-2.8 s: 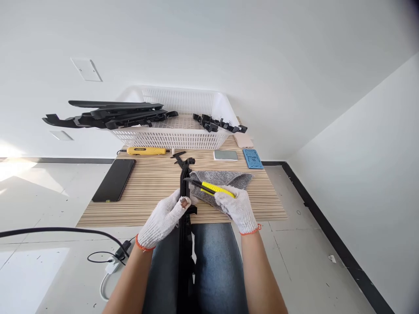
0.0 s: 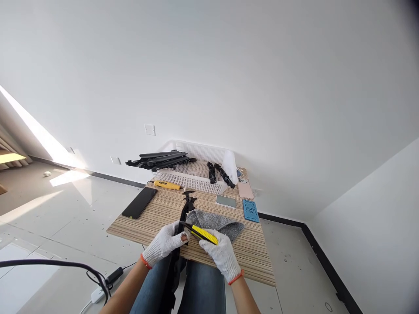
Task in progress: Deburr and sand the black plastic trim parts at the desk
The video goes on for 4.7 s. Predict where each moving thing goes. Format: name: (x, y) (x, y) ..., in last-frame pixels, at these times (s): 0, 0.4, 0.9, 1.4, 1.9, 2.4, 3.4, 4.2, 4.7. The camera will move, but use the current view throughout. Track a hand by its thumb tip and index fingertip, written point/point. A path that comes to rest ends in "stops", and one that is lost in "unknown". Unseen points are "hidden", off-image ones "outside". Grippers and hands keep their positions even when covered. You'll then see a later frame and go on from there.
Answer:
long black plastic trim part: (176, 255) (176, 256) (175, 253) (168, 237) (169, 237) (165, 239) (166, 234) (164, 232) (162, 231)
yellow utility knife with black tip: (201, 233) (203, 233) (206, 225) (195, 208) (192, 208) (190, 210) (188, 213) (189, 211) (188, 219)
left hand: (191, 236)/(188, 236) (190, 235)/(186, 236) (188, 229)/(187, 237) (176, 201)/(176, 213) (175, 206)/(174, 207) (173, 202)/(171, 208) (173, 218)/(171, 218) unknown
right hand: (199, 240)/(198, 232) (200, 239)/(198, 232) (202, 231)/(203, 232) (195, 212)/(197, 211) (193, 212)/(197, 215) (189, 214)/(190, 214) (186, 217)/(186, 214) (189, 213)/(189, 215) (188, 223)/(186, 219)

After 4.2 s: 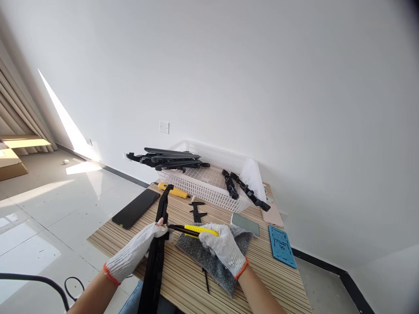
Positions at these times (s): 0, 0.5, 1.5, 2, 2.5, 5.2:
long black plastic trim part: (157, 256) (155, 254) (152, 279) (157, 282) (162, 285) outside
yellow utility knife with black tip: (196, 230) (192, 242) (197, 234) (196, 244) (198, 234) (251, 258)
grey-green and white sanding block: (245, 224) (245, 224) (245, 224) (245, 224) (245, 224) (181, 206)
right hand: (196, 234)/(195, 235) (192, 248)/(191, 241) (196, 237)/(198, 237) (199, 244)/(200, 243) (198, 236)/(200, 237) (191, 211)/(188, 197)

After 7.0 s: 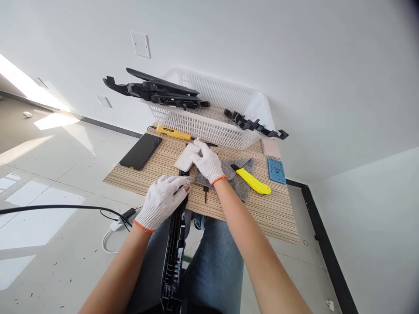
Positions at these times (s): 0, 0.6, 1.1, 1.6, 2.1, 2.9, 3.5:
long black plastic trim part: (177, 223) (188, 221) (186, 222) (178, 223) (183, 222) (187, 227) (187, 226)
grey-green and white sanding block: (187, 157) (195, 149) (189, 153) (185, 156) (183, 160) stops
left hand: (184, 185)/(190, 181) (192, 191)/(196, 183) (190, 197)/(199, 187) (170, 229)/(197, 194) (184, 201)/(200, 191) (185, 202)/(198, 194) (183, 200)/(196, 191)
right hand: (193, 151)/(196, 142) (197, 148)/(202, 145) (193, 149)/(198, 149) (192, 151)/(196, 150) (190, 152)/(194, 154) (195, 151)/(198, 155) (193, 155)/(199, 147)

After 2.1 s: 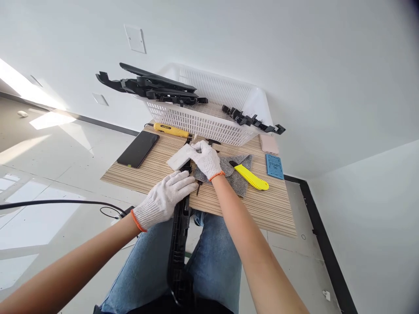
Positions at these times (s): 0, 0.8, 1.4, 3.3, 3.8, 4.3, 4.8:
grey-green and white sanding block: (181, 157) (185, 159) (182, 159) hidden (191, 136) (187, 155) (189, 150)

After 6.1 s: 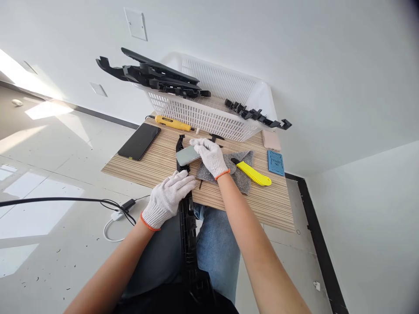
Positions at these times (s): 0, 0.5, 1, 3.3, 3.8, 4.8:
grey-green and white sanding block: (189, 154) (185, 155) (181, 151) (187, 153) (189, 152) (185, 151)
right hand: (196, 145)/(188, 143) (195, 146)/(186, 142) (192, 143)/(186, 136) (195, 140)/(201, 135) (195, 140)/(199, 137) (193, 143)/(193, 144)

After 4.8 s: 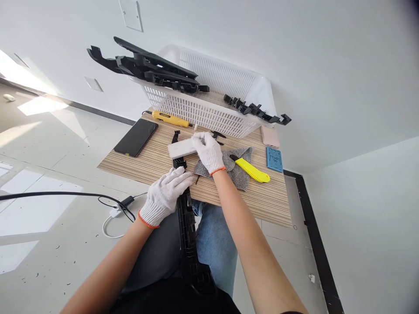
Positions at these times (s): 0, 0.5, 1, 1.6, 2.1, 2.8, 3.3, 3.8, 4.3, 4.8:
grey-green and white sanding block: (183, 147) (182, 140) (182, 133) (195, 122) (186, 138) (179, 137) (184, 152) (188, 145) (182, 153) (182, 149)

